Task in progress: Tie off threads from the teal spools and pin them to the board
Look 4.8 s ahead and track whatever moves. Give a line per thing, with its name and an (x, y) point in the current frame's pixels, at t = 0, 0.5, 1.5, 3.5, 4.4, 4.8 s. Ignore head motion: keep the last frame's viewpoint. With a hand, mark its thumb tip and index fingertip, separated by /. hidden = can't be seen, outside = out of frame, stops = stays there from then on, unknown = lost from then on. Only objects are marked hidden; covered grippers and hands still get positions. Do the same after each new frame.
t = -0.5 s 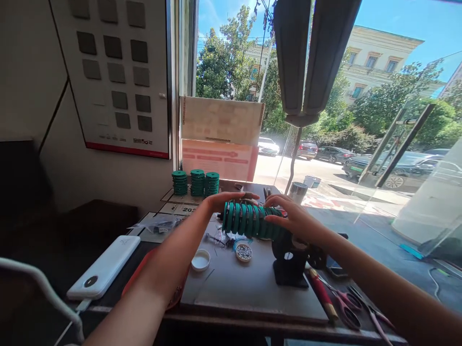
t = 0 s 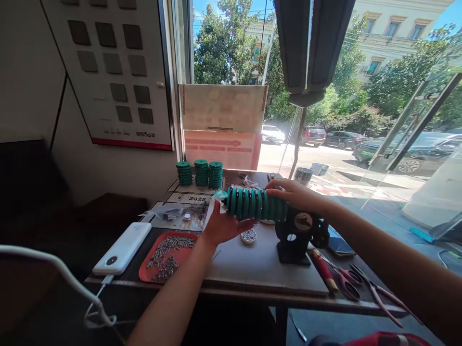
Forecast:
left hand: (231, 201)/(247, 204) (269, 232)/(271, 226) (286, 305)/(279, 332) (251, 196)/(246, 183) (251, 204)/(249, 189) (252, 204)/(251, 190)
right hand: (267, 191)/(265, 195) (267, 192)/(266, 195) (269, 225)/(263, 194) (269, 203)/(258, 190) (322, 225)/(319, 219) (270, 191)/(264, 187)

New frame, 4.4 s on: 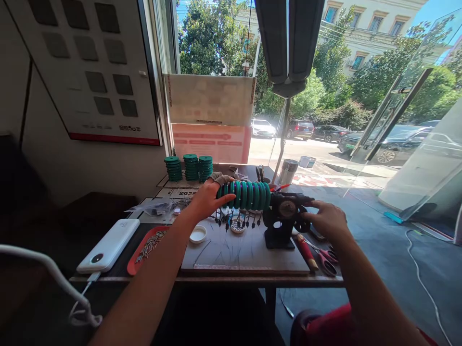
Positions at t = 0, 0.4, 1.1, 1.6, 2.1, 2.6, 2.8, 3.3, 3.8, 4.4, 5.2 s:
left hand: (236, 195)/(234, 181) (236, 195)/(236, 182) (265, 247)/(269, 247) (275, 249)/(278, 245) (205, 230)/(207, 218) (216, 221)/(213, 206) (211, 237)/(207, 220) (225, 188)/(228, 178) (229, 177)/(227, 188) (231, 192)/(234, 181) (231, 182)/(231, 183)
right hand: (303, 211)/(301, 206) (253, 181)/(249, 178) (240, 180)/(249, 192) (237, 183)/(243, 191) (260, 174)/(255, 170) (260, 196)/(254, 182) (285, 219)/(281, 208) (252, 183)/(248, 185) (247, 184)/(238, 184) (253, 224)/(252, 224) (262, 234)/(259, 239)

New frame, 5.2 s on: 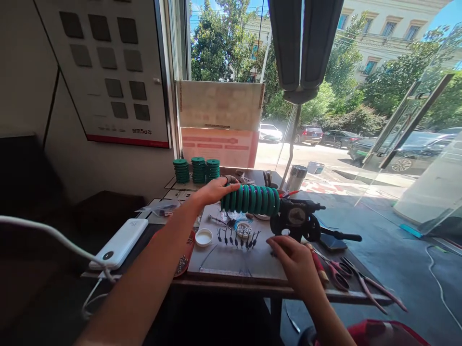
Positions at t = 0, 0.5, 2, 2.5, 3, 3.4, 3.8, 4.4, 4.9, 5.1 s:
thin blue-tipped thread: hidden hidden hidden hidden hidden hidden hidden (269, 245) (245, 270) (232, 283)
left hand: (241, 185)/(240, 187) (244, 179)/(236, 181) (260, 206)/(247, 192) (278, 247)/(278, 250) (279, 253)/(281, 250) (279, 258)/(280, 255) (276, 277)/(279, 274) (252, 264)/(251, 248) (229, 325)/(232, 345) (216, 337)/outside
right hand: (271, 240)/(267, 245) (256, 190)/(250, 188) (261, 180)/(257, 179) (247, 183)/(253, 195) (249, 189)/(253, 190) (247, 183)/(252, 195) (248, 185)/(252, 194) (265, 240)/(266, 249) (263, 265)/(260, 254) (241, 291)/(237, 296)

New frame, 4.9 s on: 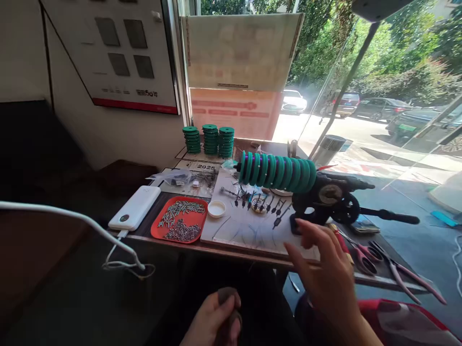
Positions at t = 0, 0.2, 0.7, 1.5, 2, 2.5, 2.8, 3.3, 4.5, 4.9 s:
small metal swivel: hidden hidden hidden (191, 212) (195, 277) (198, 276) (198, 276) (206, 281) (210, 281) (219, 277)
thin blue-tipped thread: (258, 243) (244, 255) (210, 289) (219, 281) (212, 295) (212, 293) (213, 292) (211, 282) (212, 282) (220, 279)
left hand: (239, 292)/(241, 305) (226, 300)/(228, 317) (187, 237)/(192, 233) (192, 220)/(194, 222) (195, 274)/(192, 262) (196, 277)/(191, 263) (196, 277)/(192, 264) (200, 286)/(199, 274) (205, 290)/(207, 278) (211, 286)/(217, 274)
right hand: (282, 242)/(279, 229) (254, 263)/(248, 267) (221, 285)/(219, 300) (227, 278)/(221, 284) (221, 292)/(215, 301) (221, 289)/(216, 297) (223, 288)/(217, 297) (222, 282)/(215, 287) (218, 282)/(213, 284) (226, 272)/(225, 279)

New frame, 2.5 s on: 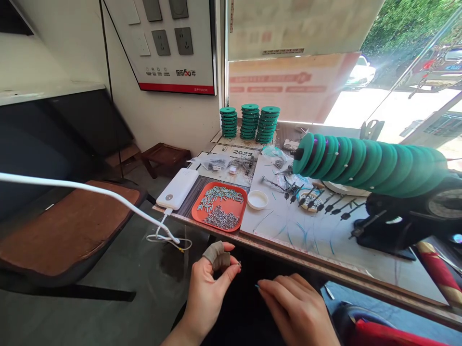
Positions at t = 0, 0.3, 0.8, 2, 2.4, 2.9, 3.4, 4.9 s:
small metal swivel: (240, 263) (240, 263) (251, 272) (257, 274) (266, 272) (263, 235) stops
thin blue-tipped thread: (257, 285) (258, 284) (257, 274) (259, 275) (267, 274) (272, 237) (271, 236) (290, 239)
left hand: (238, 264)/(232, 248) (238, 264)/(233, 249) (243, 274)/(243, 263) (250, 281)/(255, 272) (256, 278)/(266, 269) (247, 257)/(260, 231) (238, 256)/(258, 232) (241, 261)/(267, 235)
right hand: (269, 285)/(260, 290) (271, 284)/(261, 290) (270, 279)/(261, 281) (267, 279)/(258, 277) (274, 269)/(271, 274) (283, 237)/(280, 243) (287, 240)/(282, 247) (338, 249)/(324, 251)

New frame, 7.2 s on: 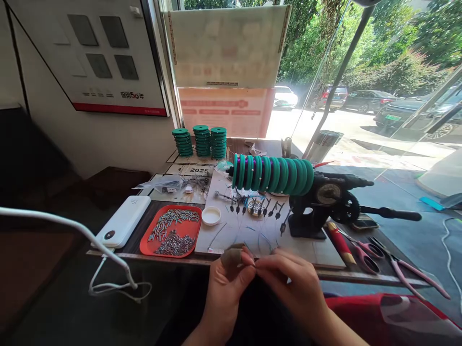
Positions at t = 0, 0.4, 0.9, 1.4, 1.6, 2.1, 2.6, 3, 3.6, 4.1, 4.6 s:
small metal swivel: (254, 264) (253, 265) (251, 265) (252, 266) (252, 266) (253, 270) (253, 278) (250, 277) (252, 284) (254, 292) (260, 290)
thin blue-tipped thread: (256, 265) (255, 266) (252, 266) (250, 259) (254, 265) (255, 269) (255, 278) (252, 275) (252, 279) (290, 268) (274, 307)
left hand: (253, 267)/(250, 264) (249, 261)/(248, 260) (251, 266)/(249, 260) (252, 266)/(246, 242) (251, 264)/(257, 263) (258, 271)/(258, 283) (252, 278)/(257, 282) (256, 281)/(262, 283) (256, 287)/(261, 294) (254, 290)/(255, 291) (262, 291)/(262, 291)
right hand: (259, 264)/(257, 272) (262, 261)/(259, 268) (254, 267)/(254, 277) (254, 270)/(258, 282) (257, 268)/(259, 278) (258, 265)/(257, 277) (257, 278)/(253, 278) (252, 277)/(252, 283) (252, 276)/(252, 282) (327, 249)/(323, 248) (306, 342)/outside

